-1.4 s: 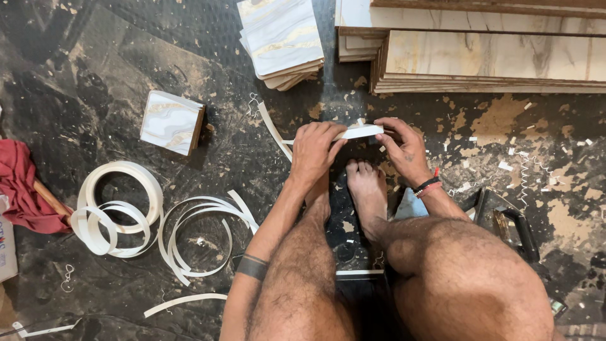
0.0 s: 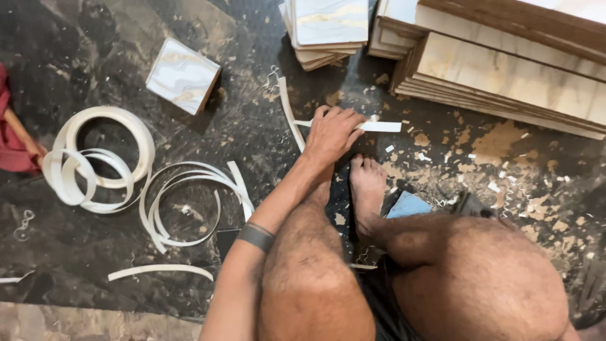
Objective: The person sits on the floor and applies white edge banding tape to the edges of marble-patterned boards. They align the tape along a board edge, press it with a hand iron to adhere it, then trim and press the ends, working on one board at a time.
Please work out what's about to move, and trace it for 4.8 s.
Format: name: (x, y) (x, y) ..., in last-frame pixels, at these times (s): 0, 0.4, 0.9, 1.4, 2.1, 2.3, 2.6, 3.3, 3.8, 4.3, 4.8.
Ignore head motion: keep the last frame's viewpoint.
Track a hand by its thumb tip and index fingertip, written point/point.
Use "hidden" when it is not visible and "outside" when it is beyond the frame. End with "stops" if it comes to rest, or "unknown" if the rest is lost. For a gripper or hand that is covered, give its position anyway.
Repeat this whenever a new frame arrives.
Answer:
black hand iron: (478, 208) (436, 157) (406, 133) (381, 125) (370, 121) (369, 119) (368, 119) (368, 121) (368, 121) (374, 124) (376, 124)
white edge banding strip: (365, 126) (364, 127) (364, 127) (349, 125) (343, 124) (337, 122) (342, 124) (342, 124) (343, 126) stops
small marble-patterned board: (371, 128) (373, 129) (371, 128) (354, 126) (348, 124) (347, 125) (347, 124) (349, 125) (348, 127) (352, 130) (352, 130)
left hand: (361, 131)/(362, 120) (362, 132)/(363, 121) (365, 133)/(366, 121) (346, 132)/(346, 116) (342, 122)/(339, 120) (343, 122)/(340, 120) (345, 123)/(340, 120) (349, 120)/(351, 111) (348, 123)/(354, 112) (349, 126)/(354, 118) (349, 136)/(351, 121)
right hand: (362, 164)/(362, 154) (457, 146)/(456, 156) (418, 105)/(427, 113) (391, 95)/(405, 101) (380, 91)/(394, 101) (379, 92)/(392, 104) (378, 92)/(392, 103) (380, 94)/(395, 103) (379, 98)/(393, 103) (386, 103)/(398, 100) (383, 103)/(398, 103)

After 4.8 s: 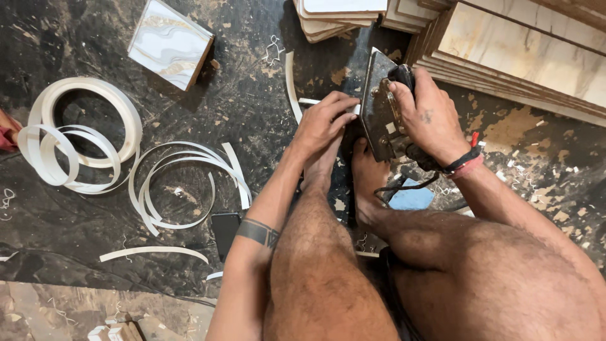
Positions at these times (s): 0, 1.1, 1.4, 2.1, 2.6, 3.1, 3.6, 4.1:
black hand iron: (385, 107) (479, 167) (502, 164) stops
white edge banding strip: (350, 108) (363, 110) (357, 106) (357, 109) (363, 109) (364, 109) (352, 106) (365, 112)
small marble-patterned board: (357, 111) (374, 112) (365, 109) (364, 111) (369, 111) (370, 112) (363, 114) (370, 109)
left hand: (353, 117)/(356, 100) (343, 117)/(347, 103) (335, 113)/(340, 99) (347, 116)/(350, 100) (353, 115)/(356, 103) (353, 117)/(357, 104) (350, 122)/(353, 112) (354, 121)/(356, 110)
right hand: (394, 83)/(409, 83) (487, 151)/(495, 154) (460, 103)/(473, 88) (395, 117)/(381, 109) (387, 121)/(384, 111) (388, 122)/(385, 113) (353, 82)/(361, 85) (382, 76)/(382, 91)

